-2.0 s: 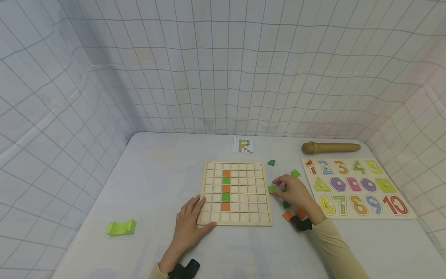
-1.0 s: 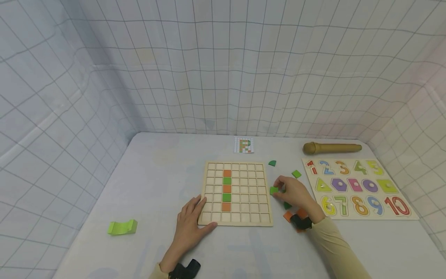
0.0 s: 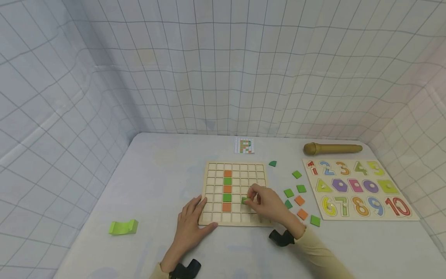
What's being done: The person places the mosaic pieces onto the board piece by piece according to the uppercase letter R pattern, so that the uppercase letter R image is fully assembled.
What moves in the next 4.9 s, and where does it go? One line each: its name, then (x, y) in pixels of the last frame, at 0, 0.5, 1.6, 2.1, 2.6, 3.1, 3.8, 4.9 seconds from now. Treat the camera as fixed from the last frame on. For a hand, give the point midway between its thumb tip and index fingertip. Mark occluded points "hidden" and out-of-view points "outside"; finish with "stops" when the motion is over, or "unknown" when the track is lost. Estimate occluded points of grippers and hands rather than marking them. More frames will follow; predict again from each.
light green square tile: (245, 201) (227, 214) stops
right hand: (239, 200) (222, 214) (221, 217) (236, 199) (266, 181) (280, 181) (280, 187) (279, 192)

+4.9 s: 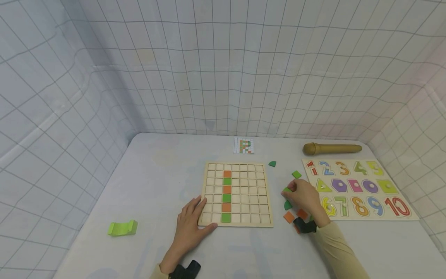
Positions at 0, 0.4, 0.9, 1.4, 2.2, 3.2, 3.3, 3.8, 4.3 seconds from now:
light green square tile: (287, 191) (287, 190) (286, 188) (265, 175) (236, 174) stops
right hand: (279, 192) (278, 192) (275, 189) (257, 176) (229, 173) (230, 174) (230, 174) (236, 170) (256, 167)

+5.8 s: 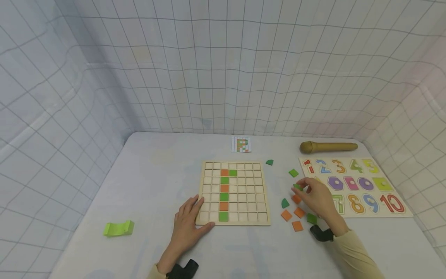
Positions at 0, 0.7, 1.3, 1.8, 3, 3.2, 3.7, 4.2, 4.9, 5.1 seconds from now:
orange square tile: (296, 199) (296, 199) (296, 198) (296, 197) (258, 172) (251, 170) (243, 173) stops
right hand: (288, 189) (288, 197) (289, 200) (289, 199) (250, 173) (244, 172) (236, 173) stops

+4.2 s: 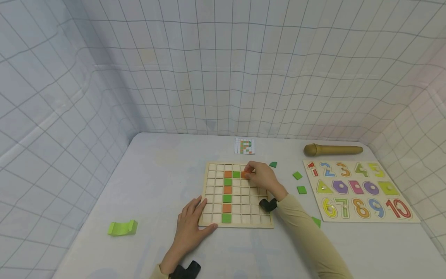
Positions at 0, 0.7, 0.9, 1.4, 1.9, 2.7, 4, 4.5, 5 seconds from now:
right hand: (238, 174) (237, 174) (237, 174) (237, 174) (238, 172) (261, 156) (265, 165) (266, 166) (268, 167)

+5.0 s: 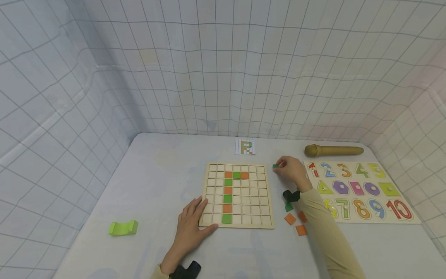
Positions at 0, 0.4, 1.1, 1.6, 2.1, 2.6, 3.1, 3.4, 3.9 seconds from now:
dark green quarter-circle tile: (275, 166) (275, 166) (255, 171) (253, 175) stops
right hand: (269, 168) (268, 168) (249, 172) (246, 174) (246, 175) (247, 176) (247, 176) (247, 176) (260, 166)

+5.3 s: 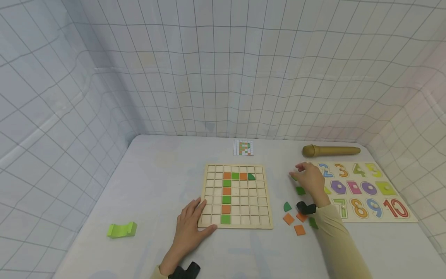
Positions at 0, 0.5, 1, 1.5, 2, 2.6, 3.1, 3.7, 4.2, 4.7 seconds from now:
light green square tile: (294, 176) (295, 176) (295, 176) (293, 176) (283, 176) (258, 181) (253, 183) stops
right hand: (286, 170) (287, 175) (287, 177) (285, 176) (276, 177) (253, 180) (247, 183) stops

